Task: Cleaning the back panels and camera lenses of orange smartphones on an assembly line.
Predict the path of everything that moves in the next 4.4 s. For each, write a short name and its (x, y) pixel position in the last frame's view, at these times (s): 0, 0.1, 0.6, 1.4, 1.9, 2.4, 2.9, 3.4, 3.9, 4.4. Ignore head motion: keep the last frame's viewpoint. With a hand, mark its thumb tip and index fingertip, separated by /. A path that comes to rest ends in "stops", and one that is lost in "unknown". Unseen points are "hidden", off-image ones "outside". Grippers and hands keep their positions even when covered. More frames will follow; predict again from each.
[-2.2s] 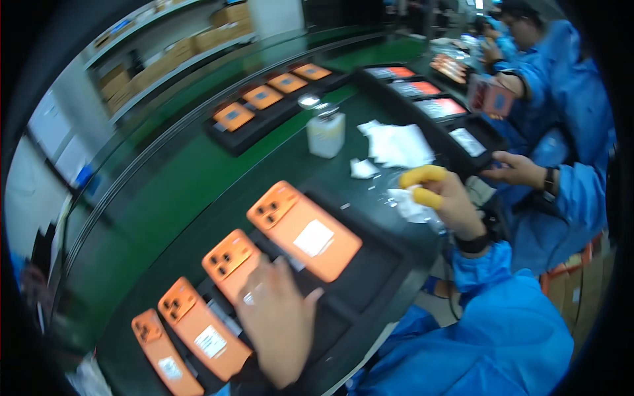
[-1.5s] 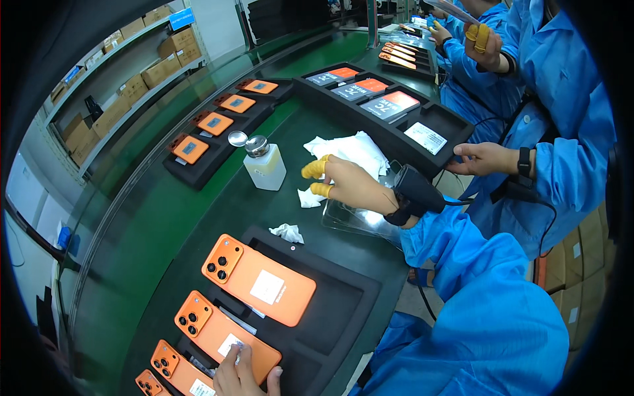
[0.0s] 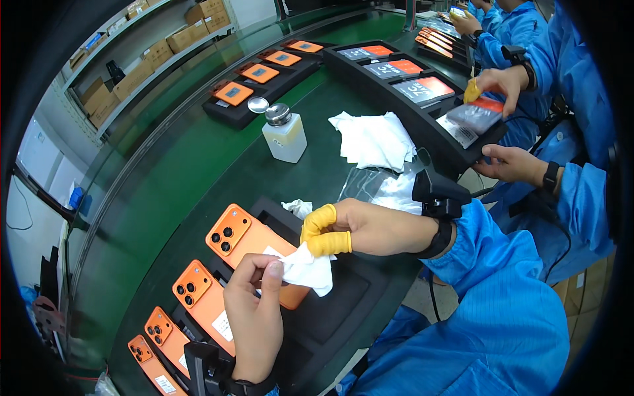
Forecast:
white cleaning wipe: (305, 268) (301, 266) (335, 268) (341, 272) (348, 263) (347, 276) (322, 264) (345, 261) (335, 264) (346, 261)
left hand: (279, 260)/(278, 265) (281, 261)/(266, 262) (323, 273)/(316, 269) (318, 277)/(310, 266) (345, 276)/(339, 271) (333, 272)/(325, 271) (292, 260)/(293, 264) (355, 287)/(359, 285) (357, 290)/(353, 281) (334, 275)/(333, 270)
right hand: (311, 258)/(309, 256) (309, 254)/(305, 253) (358, 254)/(347, 251) (376, 248)/(362, 250) (371, 264)/(350, 247) (365, 269)/(344, 253) (370, 251)/(353, 251) (362, 244)/(341, 247) (359, 265)/(340, 259) (365, 246)/(344, 246)

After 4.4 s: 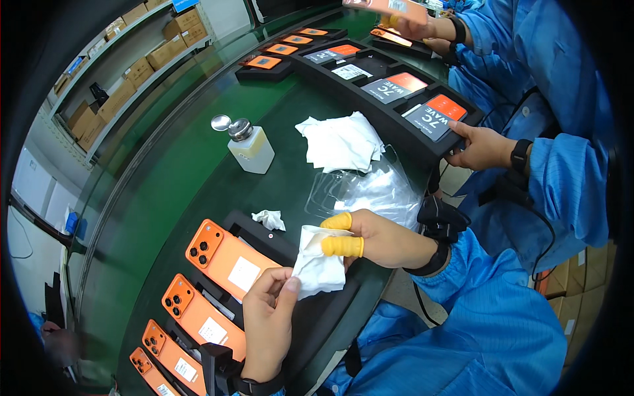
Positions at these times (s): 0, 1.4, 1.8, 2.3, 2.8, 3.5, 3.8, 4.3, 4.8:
white cleaning wipe: (319, 263) (316, 272) (322, 275) (323, 280) (327, 281) (320, 278) (313, 279) (294, 286) (223, 194)
white cleaning wipe: hidden hidden hidden (332, 139) (350, 133) (331, 202) (312, 221) (333, 197) (350, 184)
left hand: (297, 278)/(299, 273) (305, 281)/(292, 270) (308, 278)/(301, 274) (307, 278)/(301, 277) (308, 278)/(307, 280) (296, 273)/(306, 263) (290, 275)/(299, 265) (269, 265)/(275, 264) (219, 177)/(213, 176)
right hand: (321, 249)/(306, 250) (326, 275)/(317, 264) (331, 241)/(323, 229) (338, 160)/(337, 148) (350, 117)/(346, 115) (304, 175)/(298, 173) (294, 196)/(291, 199) (307, 173)/(298, 174) (328, 150)/(317, 155)

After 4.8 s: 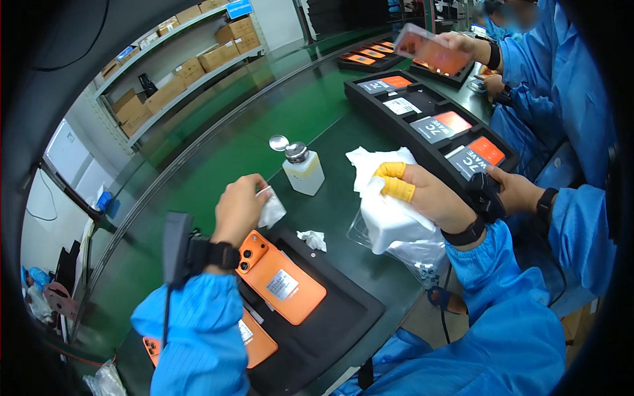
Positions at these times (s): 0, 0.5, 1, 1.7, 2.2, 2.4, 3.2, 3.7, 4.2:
white cleaning wipe: (270, 208) (289, 209) stops
white cleaning wipe: (391, 218) (375, 223) (349, 293) (313, 321) (297, 347) (270, 343) (266, 362) (259, 363) (263, 340)
left hand: (269, 193)/(263, 190) (310, 195)/(305, 183) (338, 297)/(340, 278) (277, 322)/(292, 310) (271, 358)/(254, 339) (259, 367)/(209, 343) (247, 374)/(232, 368) (224, 359)/(227, 356) (251, 354)/(243, 361)
right hand: (377, 185)/(366, 188) (361, 200)/(352, 205) (367, 285)/(335, 237) (341, 314)/(321, 273) (332, 329)/(311, 298) (324, 350)/(303, 325) (305, 347)/(283, 333) (285, 353)/(276, 343) (272, 341)/(266, 330)

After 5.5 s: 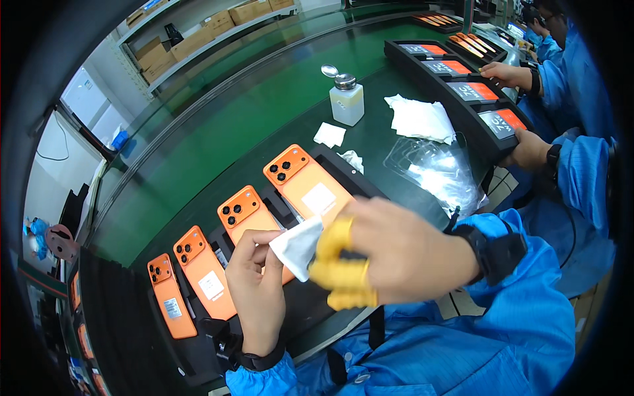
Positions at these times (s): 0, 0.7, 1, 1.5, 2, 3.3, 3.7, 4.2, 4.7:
white cleaning wipe: (298, 247) (311, 247) (301, 243) (314, 252) (312, 252) (316, 242) (350, 237) (358, 71) (339, 35)
left hand: (281, 244)/(284, 237) (297, 249)/(293, 242) (289, 246)/(285, 246) (297, 253)/(284, 245) (291, 252)/(293, 247) (312, 253)/(303, 260) (324, 275)/(315, 267) (278, 262)/(279, 263) (269, 267)/(273, 267)
right hand: (338, 286)/(324, 268) (318, 242)/(307, 233) (316, 248)/(305, 236) (328, 244)/(314, 238) (327, 243)/(311, 234) (326, 243)/(297, 230) (350, 221)/(332, 211) (351, 66)/(349, 60) (344, 34)/(342, 23)

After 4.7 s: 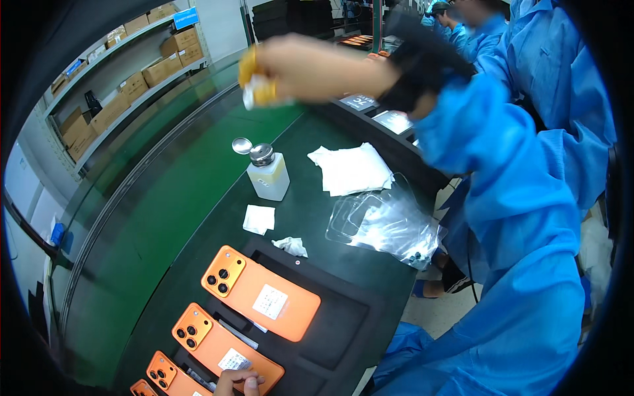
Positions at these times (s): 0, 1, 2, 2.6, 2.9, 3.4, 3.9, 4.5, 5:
white cleaning wipe: (260, 95) (271, 150) (268, 136) (268, 131) (264, 162) (268, 157) (268, 150) (250, 178) (229, 204)
left hand: (252, 375)/(256, 373) (265, 379)/(268, 377) (269, 378)/(270, 377) (274, 376)/(273, 374) (274, 369)/(261, 355) (317, 353)/(258, 330) (321, 344)/(258, 322) (332, 357)/(278, 331) (339, 358)/(289, 329)
right hand: (266, 93)/(262, 77) (278, 148)/(270, 143) (274, 134)/(269, 130) (270, 135)/(265, 131) (262, 141)/(254, 142) (277, 150)/(268, 143) (279, 149)/(270, 143) (258, 172)/(248, 169) (225, 200)/(223, 199)

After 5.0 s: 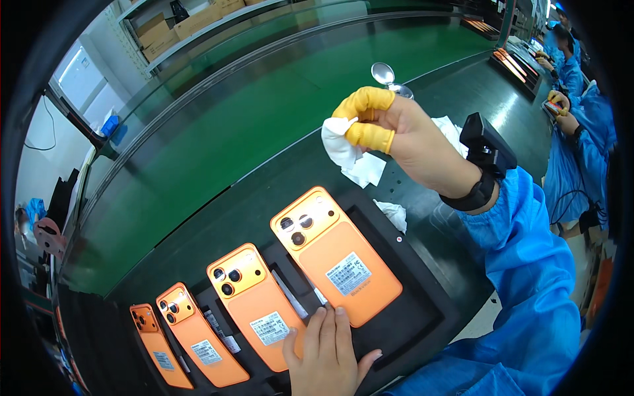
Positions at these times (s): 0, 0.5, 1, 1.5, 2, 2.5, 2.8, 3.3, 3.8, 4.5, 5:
white cleaning wipe: (340, 142) (268, 225) (304, 206) (288, 227) (295, 226) (302, 225) (291, 228) (295, 228) (326, 223) (230, 271) hidden
right hand: (338, 135)/(333, 133) (290, 224)/(280, 218) (313, 203)/(302, 196) (314, 227)/(304, 221) (318, 223)/(303, 215) (317, 225)/(305, 213) (313, 224)/(299, 220) (317, 229)/(308, 219) (346, 222)/(331, 214) (252, 267)/(231, 258) (247, 276)/(237, 270)

